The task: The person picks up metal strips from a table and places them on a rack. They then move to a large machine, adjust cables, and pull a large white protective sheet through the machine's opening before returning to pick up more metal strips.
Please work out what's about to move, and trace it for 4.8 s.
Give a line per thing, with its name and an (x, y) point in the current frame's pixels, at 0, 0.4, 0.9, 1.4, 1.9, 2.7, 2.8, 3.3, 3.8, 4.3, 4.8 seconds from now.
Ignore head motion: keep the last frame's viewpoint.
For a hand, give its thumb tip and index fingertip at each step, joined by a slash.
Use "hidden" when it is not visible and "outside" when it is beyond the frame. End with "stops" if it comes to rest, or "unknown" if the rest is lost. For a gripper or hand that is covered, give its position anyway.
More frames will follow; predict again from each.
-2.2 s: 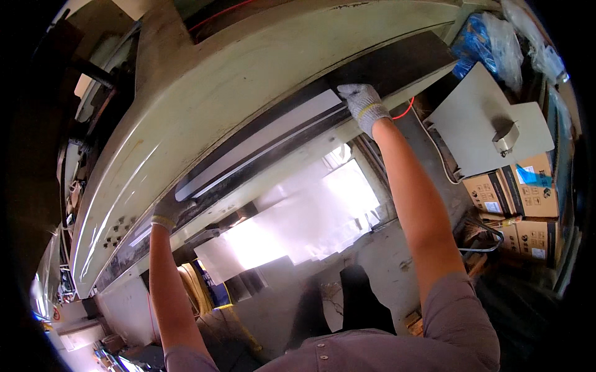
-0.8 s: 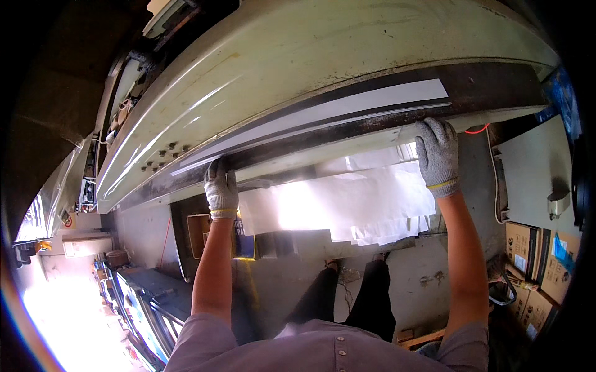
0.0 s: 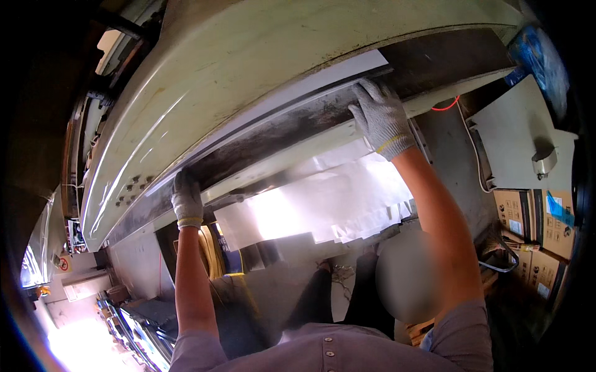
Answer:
flat black strip with pale facing: (264, 111) (255, 102) hidden hidden hidden hidden hidden hidden hidden hidden hidden
long white protective sheet: (312, 199) (312, 199) (312, 199) (312, 199) (312, 199) (312, 199) (312, 199) (316, 202) (313, 205) (327, 223) (278, 182)
left hand: (194, 182)/(188, 170) (183, 176)/(183, 161) (181, 148)/(177, 140) (171, 133)/(169, 129) (170, 132)/(166, 126) (238, 211)/(221, 204) (251, 225)/(244, 224) (262, 232)/(273, 229) (255, 235)/(264, 234) (255, 241)/(256, 240) (174, 260)/(181, 252)
right hand: (354, 107)/(361, 86) (339, 91)/(345, 68) (315, 62)/(323, 43) (313, 35)/(320, 21) (310, 41)/(319, 26) (392, 213)/(393, 208) (404, 214)/(404, 212) (416, 186)/(415, 195) (421, 187)/(422, 188) (451, 207)/(450, 206) (444, 143)/(441, 140)

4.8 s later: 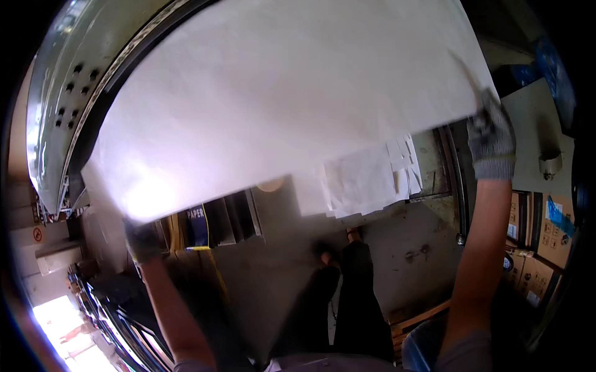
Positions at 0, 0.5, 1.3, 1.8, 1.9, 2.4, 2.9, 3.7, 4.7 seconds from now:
long white protective sheet: (275, 98) (213, 23) (213, 10) (210, 8) (210, 8) (210, 8) outside (206, 9) (329, 174)
left hand: (124, 218)/(134, 209) (95, 155)/(93, 141) (115, 120)/(107, 119) (193, 151)/(174, 135) (227, 125)/(200, 108) outside outside (311, 25)/outside (423, 224)/(411, 194)
right hand: (488, 92)/(483, 89) outside outside (435, 264)/(432, 264) (447, 258)/(444, 258) (451, 258)/(448, 260) (445, 294)/(443, 296) (444, 285)/(441, 285) (455, 285)/(452, 286)

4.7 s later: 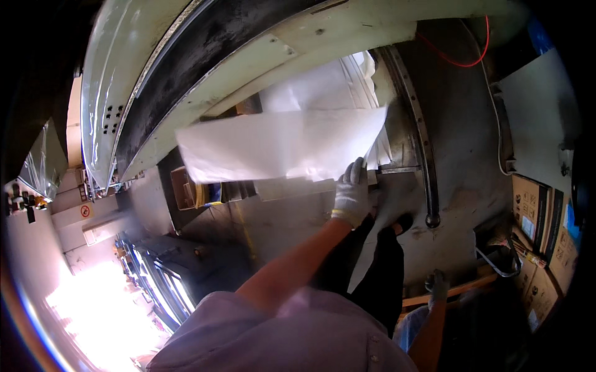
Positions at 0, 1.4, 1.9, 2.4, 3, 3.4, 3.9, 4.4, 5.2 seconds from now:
long white protective sheet: (284, 145) (377, 154) (412, 161) (395, 127) (322, 118) stops
left hand: (377, 194)/(362, 163) (448, 220)/(449, 194) (430, 200)/(426, 186) (382, 170)/(385, 165) (369, 97)/(348, 82) unknown
right hand: (437, 270)/(435, 271) (477, 190)/(465, 187) (526, 200)/(520, 194) (439, 211)/(434, 202) (525, 179)/(516, 179) (510, 62)/(510, 60) outside outside outside

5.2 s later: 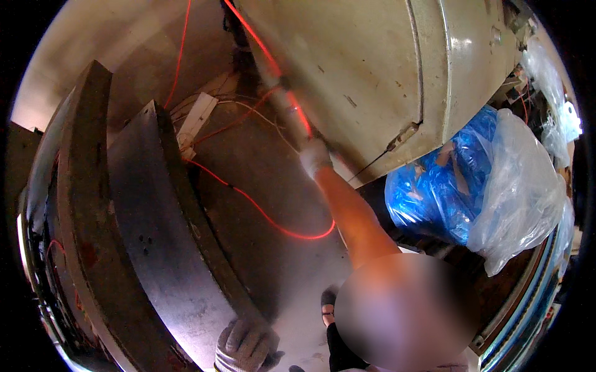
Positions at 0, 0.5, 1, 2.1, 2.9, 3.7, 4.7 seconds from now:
left hand: (278, 353)/(268, 339) (279, 356)/(269, 342) (272, 346)/(261, 332) outside outside outside unknown
right hand: (305, 150)/(307, 143) (294, 182)/(295, 175) (307, 329)/(307, 323) unknown

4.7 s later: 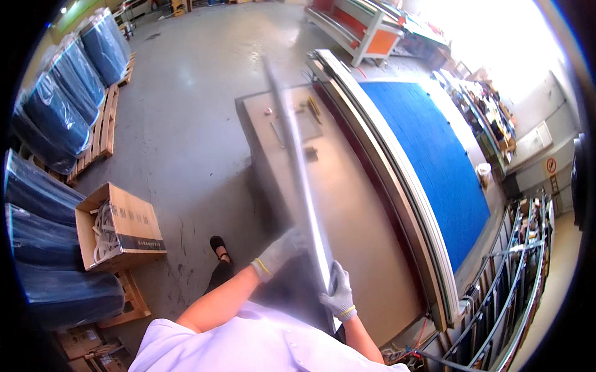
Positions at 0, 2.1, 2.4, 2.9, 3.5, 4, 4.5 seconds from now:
long shiny metal strip: (308, 200) (249, 38) (261, 23) (279, 12) outside outside outside
left hand: (292, 240)/(302, 229) (205, 24)/(203, 27) (197, 35)/(192, 40) outside outside outside outside
right hand: (319, 294)/(338, 264) (244, 37)/(255, 39) (257, 21)/(266, 21) (277, 11)/(285, 13) outside outside outside

